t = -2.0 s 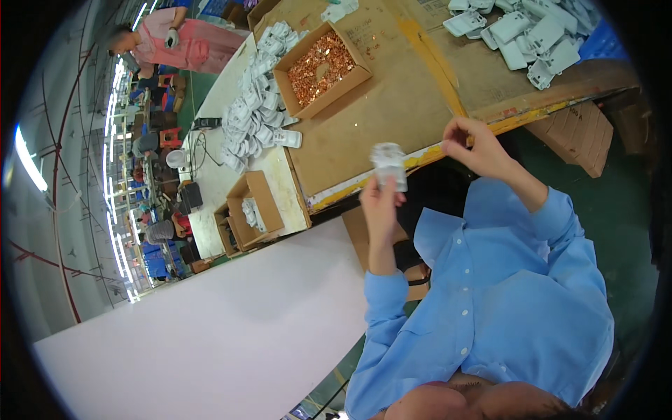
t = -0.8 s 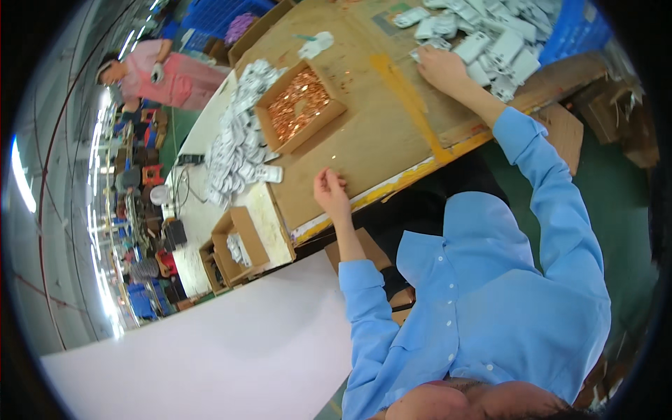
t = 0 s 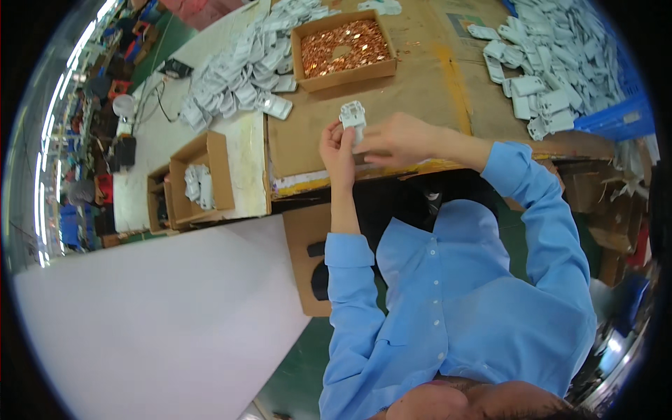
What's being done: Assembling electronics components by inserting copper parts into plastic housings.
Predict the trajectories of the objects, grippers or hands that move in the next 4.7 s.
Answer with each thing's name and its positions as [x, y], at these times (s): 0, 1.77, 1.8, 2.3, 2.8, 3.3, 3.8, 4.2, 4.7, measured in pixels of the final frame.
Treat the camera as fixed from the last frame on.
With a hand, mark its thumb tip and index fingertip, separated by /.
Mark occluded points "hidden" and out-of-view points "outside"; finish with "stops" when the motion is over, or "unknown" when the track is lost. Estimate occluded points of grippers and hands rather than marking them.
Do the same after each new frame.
white plastic housing: [354, 120] [353, 142] [363, 144] [467, 165] [466, 172] [461, 175] stops
left hand: [349, 128]/[342, 119] [357, 138]/[349, 126] [366, 141]/[360, 128] [455, 166]/[455, 148] [456, 177]/[458, 158] [448, 179]/[453, 164] [441, 173]/[448, 165] [447, 173]/[448, 169] [451, 177]/[453, 172]
right hand: [371, 154]/[364, 148] [404, 117]/[403, 115] [412, 129]/[412, 127] [467, 165]/[466, 161] [463, 167]/[466, 162] [454, 176]/[460, 164] [452, 173]/[457, 165] [456, 173]/[460, 168] [457, 179]/[462, 173]

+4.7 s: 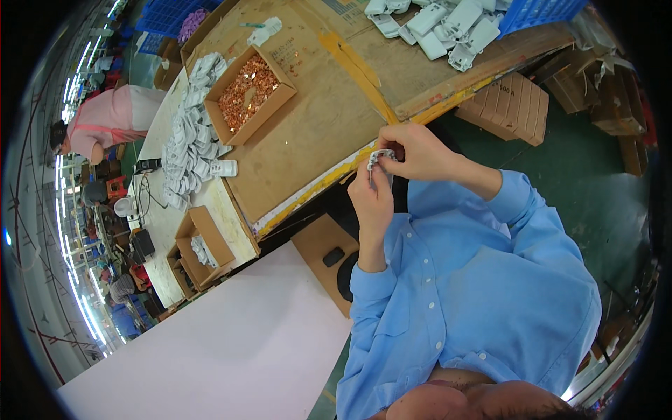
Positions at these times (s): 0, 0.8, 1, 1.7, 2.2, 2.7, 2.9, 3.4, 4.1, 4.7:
white plastic housing: [381, 166] [382, 168] [381, 171] [223, 158] hidden hidden hidden hidden hidden hidden
white plastic housing: [385, 25] [385, 25] [385, 25] [385, 25] [385, 25] [380, 26] [345, 58] [291, 165] [289, 164] [296, 156]
left hand: [378, 164]/[381, 156] [381, 167]/[384, 159] [380, 171]/[382, 162] [224, 164]/[223, 168] [209, 153]/[196, 159] [300, 147]/[296, 142] [298, 146]/[300, 140] [271, 170]/[280, 152] [274, 160]/[280, 153] [277, 157]/[285, 149]
right hand: [384, 162]/[389, 153] [388, 163]/[391, 154] [386, 168]/[388, 159] [360, 106]/[362, 102] [363, 110]/[362, 105] [384, 38]/[377, 32] [346, 69]/[338, 60] [277, 148]/[265, 143] [250, 89]/[253, 85] [256, 89]/[257, 89]

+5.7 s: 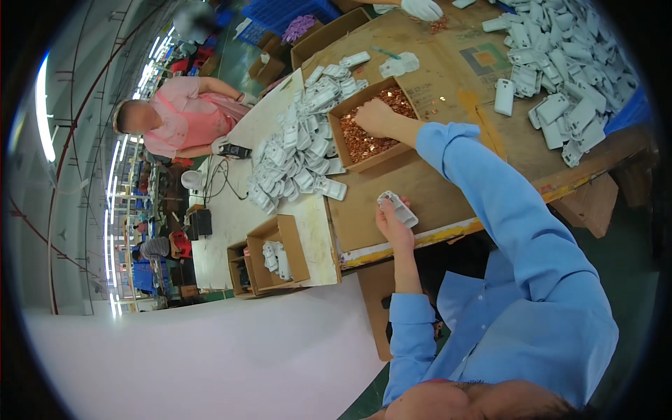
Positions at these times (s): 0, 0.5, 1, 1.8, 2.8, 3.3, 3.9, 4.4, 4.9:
white plastic housing: [399, 209] [417, 204] [488, 222] [501, 230] [499, 235] [496, 238] [497, 230] [477, 225] [326, 182]
left hand: [382, 200]/[390, 196] [405, 187]/[413, 185] [476, 205]/[487, 193] [494, 220]/[501, 206] [496, 218]/[502, 216] [491, 219]/[497, 216] [498, 223]/[501, 216] [478, 226]/[480, 221] [323, 170]/[326, 176]
right hand: [372, 128]/[370, 123] [420, 177]/[423, 176] [492, 199]/[493, 196] [504, 212]/[508, 204] [500, 214]/[507, 204] [498, 218]/[503, 209] [504, 218]/[503, 204] [486, 211]/[485, 197] [481, 171]/[486, 174]

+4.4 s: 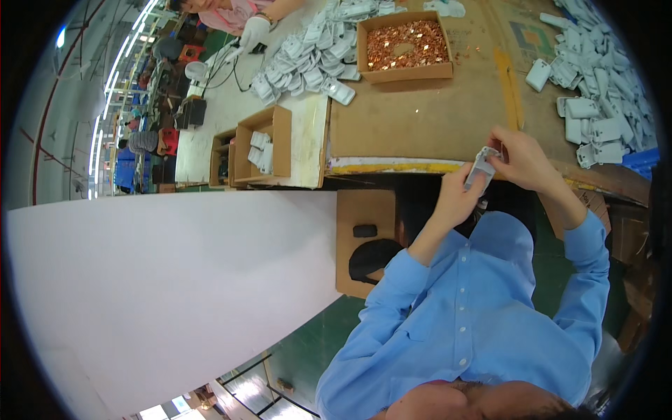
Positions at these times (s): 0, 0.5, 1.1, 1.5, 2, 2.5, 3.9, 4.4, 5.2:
white plastic housing: [481, 170] [336, 84] hidden hidden hidden hidden hidden hidden hidden
white plastic housing: [539, 75] [539, 75] [539, 75] [534, 77] [479, 91] [413, 114] [418, 124] [416, 125] [412, 126]
small copper part: hidden hidden hidden hidden hidden hidden hidden [442, 71] [467, 125]
left hand: [480, 174]/[483, 172] [338, 72]/[339, 79] [381, 90]/[368, 85] [402, 118]/[400, 115] [411, 116]/[409, 112] [411, 122]/[412, 113] [415, 115]/[416, 114] [412, 115]/[413, 114] [409, 114]/[413, 112]
right hand: [493, 161]/[495, 148] [497, 127]/[501, 133] [504, 123]/[507, 135] [531, 94]/[526, 59] [532, 69]/[526, 59] [421, 118]/[427, 119] [412, 45]/[413, 40] [444, 74]/[445, 73] [478, 108]/[478, 106]

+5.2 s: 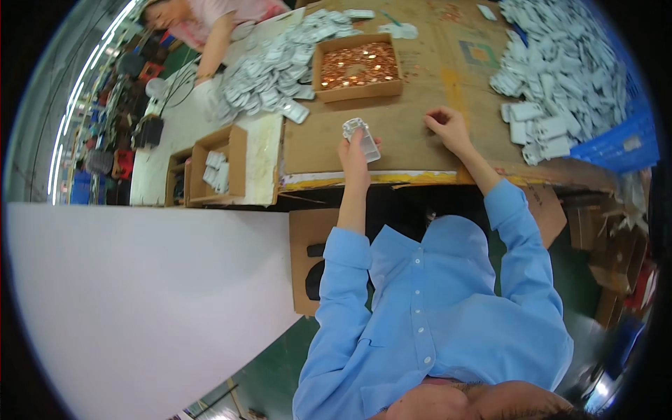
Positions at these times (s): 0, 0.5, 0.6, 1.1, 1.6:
white plastic housing: [361, 140] [403, 172] [409, 174] [425, 185] [424, 195]
small copper part: [413, 135] [428, 171] [431, 172] [424, 172] hidden
left hand: [358, 129]/[362, 127] [405, 172]/[405, 157] [412, 178]/[413, 159] [426, 190]/[429, 168] [425, 195]/[432, 180]
right hand: [424, 120]/[424, 118] [435, 168]/[432, 167] [437, 174]/[434, 172] [430, 178]/[431, 172] [434, 185]/[441, 170]

